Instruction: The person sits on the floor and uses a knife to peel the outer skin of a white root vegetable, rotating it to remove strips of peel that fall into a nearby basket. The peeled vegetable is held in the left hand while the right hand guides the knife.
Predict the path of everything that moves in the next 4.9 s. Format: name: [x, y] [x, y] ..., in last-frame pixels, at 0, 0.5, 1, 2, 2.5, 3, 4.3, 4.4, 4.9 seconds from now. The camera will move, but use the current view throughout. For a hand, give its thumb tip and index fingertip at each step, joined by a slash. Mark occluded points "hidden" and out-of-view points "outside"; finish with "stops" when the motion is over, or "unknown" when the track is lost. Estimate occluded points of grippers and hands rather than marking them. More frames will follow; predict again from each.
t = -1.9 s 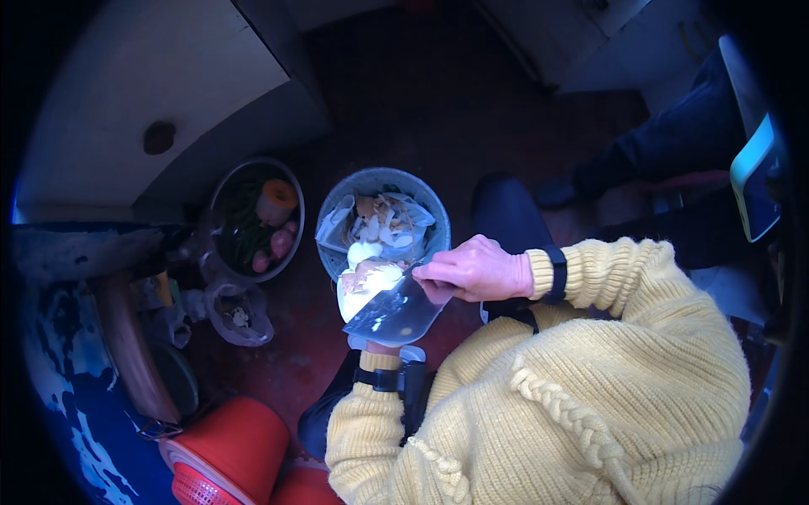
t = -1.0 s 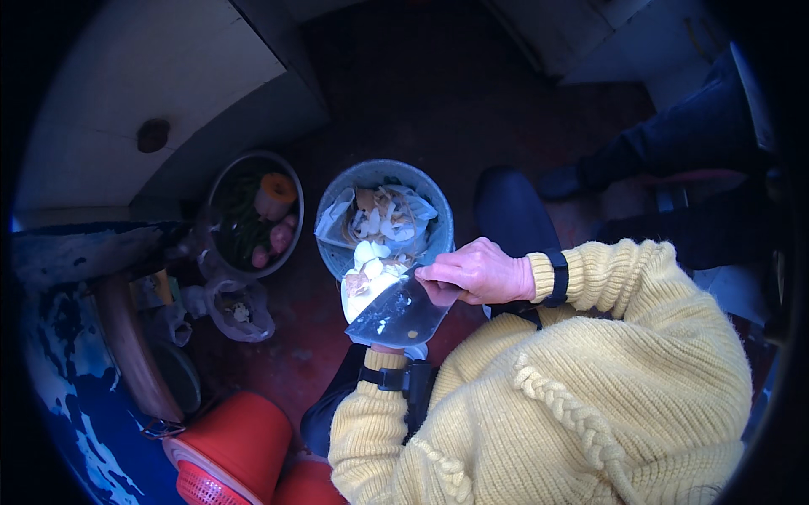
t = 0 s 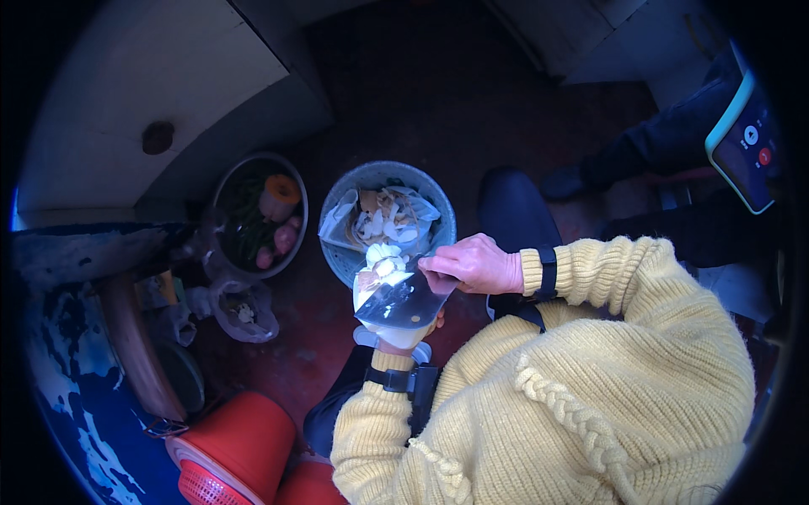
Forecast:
white root vegetable: [382, 290] [384, 289] [397, 302] [402, 296] [391, 275] [419, 306] [390, 278] [390, 278] [394, 285]
steel cleaver: [407, 300] [411, 313] [397, 258] [397, 237] [405, 305] [407, 259] [397, 298] [400, 301] [410, 316]
left hand: [423, 293]/[434, 280] [381, 283]/[427, 283] [384, 282]/[428, 277] [382, 281]/[424, 276] [383, 276]/[420, 274] [383, 284]/[433, 279] [381, 281]/[421, 280] [382, 284]/[423, 284] [369, 290]/[419, 282]
right hand: [442, 275]/[429, 268] [447, 280]/[429, 272] [434, 271]/[427, 262] [436, 256]/[430, 251] [440, 278]/[429, 264] [445, 253]/[442, 242] [438, 278]/[433, 273] [441, 278]/[435, 273] [447, 285]/[438, 277]

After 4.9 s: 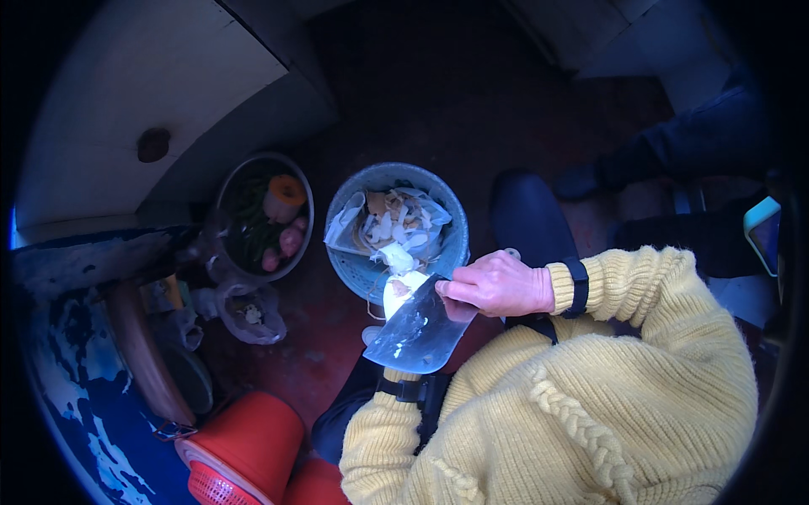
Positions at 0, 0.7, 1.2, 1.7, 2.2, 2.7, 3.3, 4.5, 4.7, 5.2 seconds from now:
white root vegetable: [403, 292] [401, 288] [405, 287] [407, 286] [403, 291] [407, 304] [412, 306] [413, 305] [421, 307] [425, 286]
steel cleaver: [420, 328] [415, 316] [420, 318] [418, 329] [409, 314] [412, 269] [418, 269] [404, 241] [411, 221] [407, 217]
left hand: [377, 297]/[429, 289] [384, 298]/[418, 281] [393, 299]/[428, 284] [393, 304]/[428, 290] [394, 303]/[426, 286] [365, 306]/[382, 281] [375, 303]/[389, 281] [385, 310]/[380, 276] [394, 310]/[386, 273] [422, 306]/[389, 268]
right hand: [459, 296]/[450, 288] [459, 293]/[454, 286] [456, 291]/[445, 284] [455, 298]/[439, 289] [449, 294]/[445, 285] [459, 274]/[451, 267] [458, 275]/[448, 270] [450, 273]/[446, 268] [437, 256]/[434, 251] [430, 251]/[419, 250]

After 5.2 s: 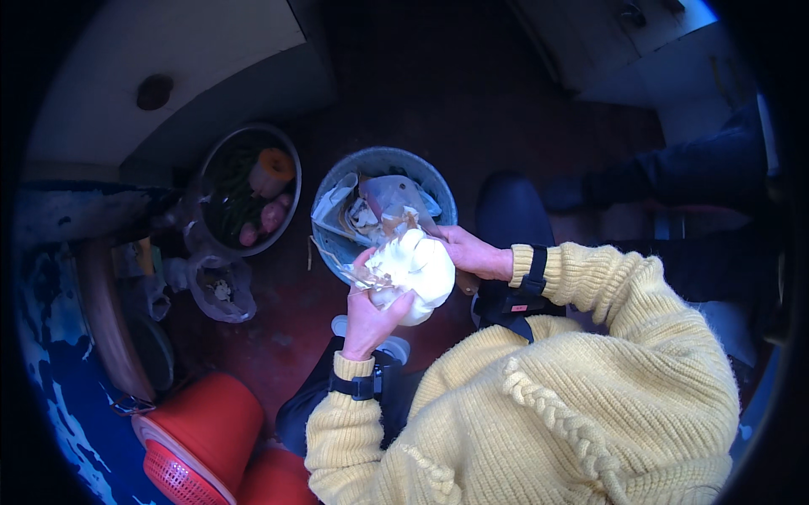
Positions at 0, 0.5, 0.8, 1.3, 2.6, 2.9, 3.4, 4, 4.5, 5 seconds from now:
white root vegetable: [411, 273] [375, 270] [369, 272] [359, 271] [367, 277] [372, 284] [378, 276] [358, 271] [348, 257] [378, 280]
steel cleaver: [399, 203] [395, 187] [378, 204] [395, 295] [398, 189] [386, 215] [390, 264] [385, 246] [368, 289] [377, 239]
left hand: [407, 293]/[376, 251] [331, 286]/[348, 246] [338, 287]/[352, 245] [333, 291]/[338, 255] [337, 289]/[334, 252] [340, 288]/[341, 253] [347, 280]/[348, 252] [323, 285]/[338, 245] [338, 286]/[363, 254] [347, 285]/[375, 252]
right hand: [419, 239]/[407, 239] [403, 238]/[389, 221] [408, 237]/[403, 226] [432, 275]/[423, 265] [440, 228]/[425, 237] [426, 249]/[421, 259] [434, 269]/[429, 260] [432, 251]/[429, 239] [412, 265]/[403, 250] [428, 252]/[426, 243]

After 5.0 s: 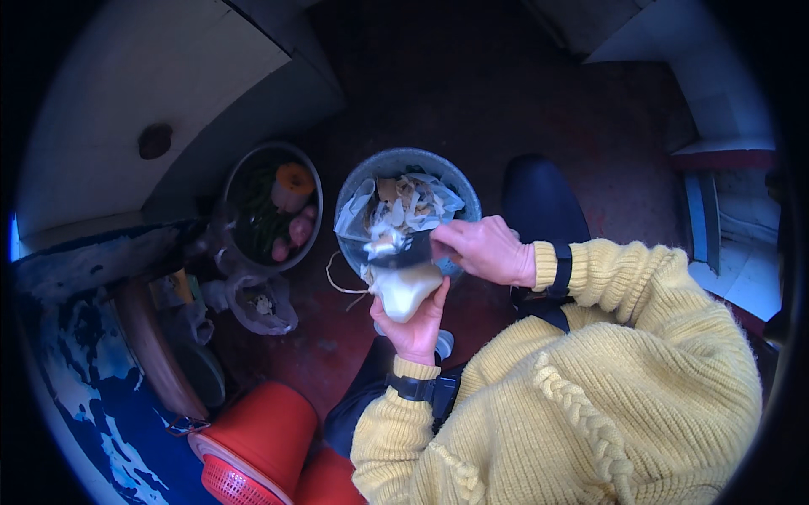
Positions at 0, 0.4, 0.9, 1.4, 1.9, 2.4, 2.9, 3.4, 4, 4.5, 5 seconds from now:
white root vegetable: [403, 287] [404, 283] [395, 275] [414, 294] [394, 274] [407, 294] [386, 272] [393, 270] [390, 273] [418, 303] [384, 278]
steel cleaver: [396, 247] [417, 274] [424, 316] [429, 230] [424, 312] [421, 242] [414, 324] [413, 284] [412, 309] [418, 241] [411, 338]
left hand: [372, 296]/[397, 258] [374, 299]/[391, 261] [374, 299]/[395, 265] [375, 301]/[392, 266] [365, 297]/[397, 266] [364, 293]/[389, 263] [362, 302]/[395, 268] [365, 301]/[389, 265] [363, 302]/[393, 267] [362, 310]/[407, 260] [350, 310]/[370, 257]
right hand: [448, 254]/[445, 245] [458, 262]/[449, 250] [464, 286]/[455, 276] [475, 230]/[470, 225] [461, 286]/[460, 272] [476, 241]/[472, 233] [457, 290]/[449, 279] [459, 259]/[457, 251] [455, 286]/[456, 278] [466, 246]/[462, 237] [452, 306]/[439, 293]

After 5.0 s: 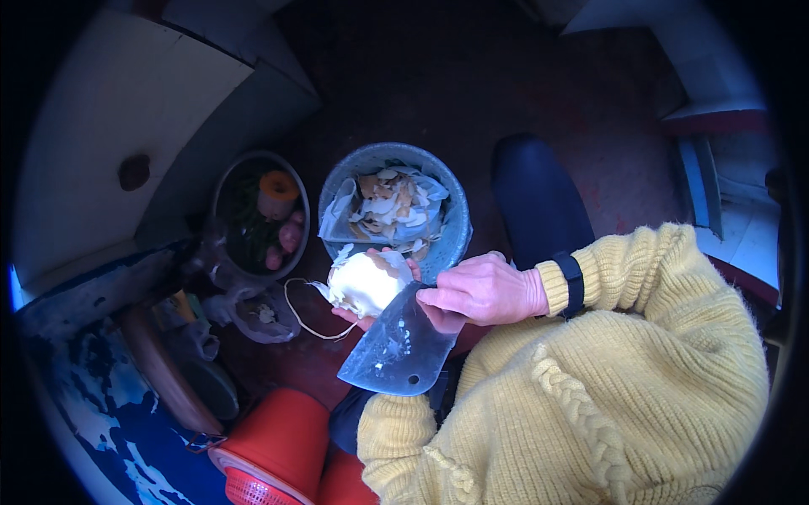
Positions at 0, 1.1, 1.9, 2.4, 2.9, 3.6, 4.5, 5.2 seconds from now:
steel cleaver: [402, 343] [398, 292] [391, 304] [397, 319] [390, 302] [404, 314] [411, 300] [406, 282]
left hand: [340, 319]/[354, 263] [344, 319]/[358, 263] [366, 298]/[378, 264] [420, 276]/[400, 256] [394, 280]/[390, 258] [418, 278]/[402, 267] [374, 287]/[403, 262] [353, 295]/[382, 261]
right hand: [441, 306]/[426, 294] [442, 277]/[428, 259] [429, 282]/[423, 272] [429, 283]/[419, 274] [435, 291]/[425, 276] [442, 288]/[431, 274] [454, 277]/[449, 265] [445, 274]/[446, 261]

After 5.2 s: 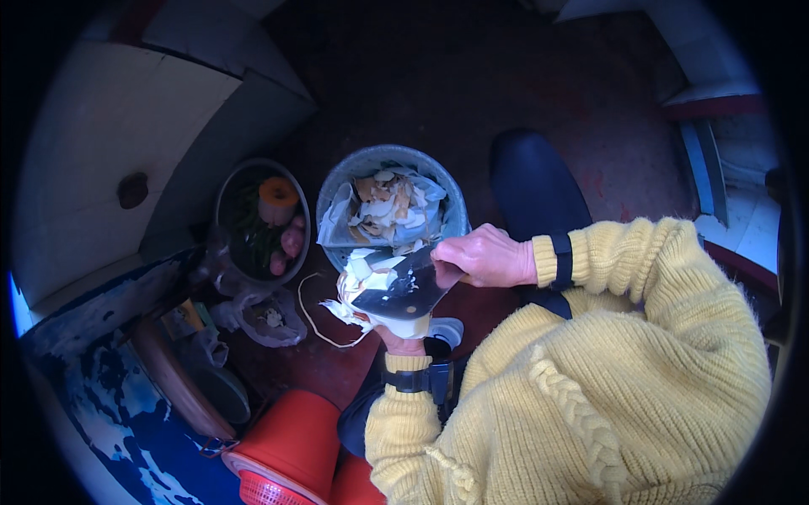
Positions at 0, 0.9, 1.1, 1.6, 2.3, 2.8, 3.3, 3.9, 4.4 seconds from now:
white root vegetable: [377, 283] [399, 301] [384, 278] [403, 299] [405, 276] [434, 296] [412, 272] [410, 273] [402, 275]
steel cleaver: [406, 285] [403, 263] [409, 306] [410, 261] [414, 289] [416, 235] [406, 227] [408, 215] [414, 218]
left hand: [356, 300]/[383, 264] [400, 290]/[404, 264] [453, 294]/[433, 259] [357, 303]/[398, 265] [387, 283]/[411, 262] [391, 289]/[413, 265] [370, 281]/[387, 256] [368, 300]/[386, 257] [369, 306]/[383, 259]
right hand: [445, 276]/[445, 264] [456, 265]/[450, 255] [445, 282]/[442, 270] [455, 259]/[448, 246] [452, 264]/[452, 258] [463, 222]/[458, 214] [456, 233]/[450, 226] stops

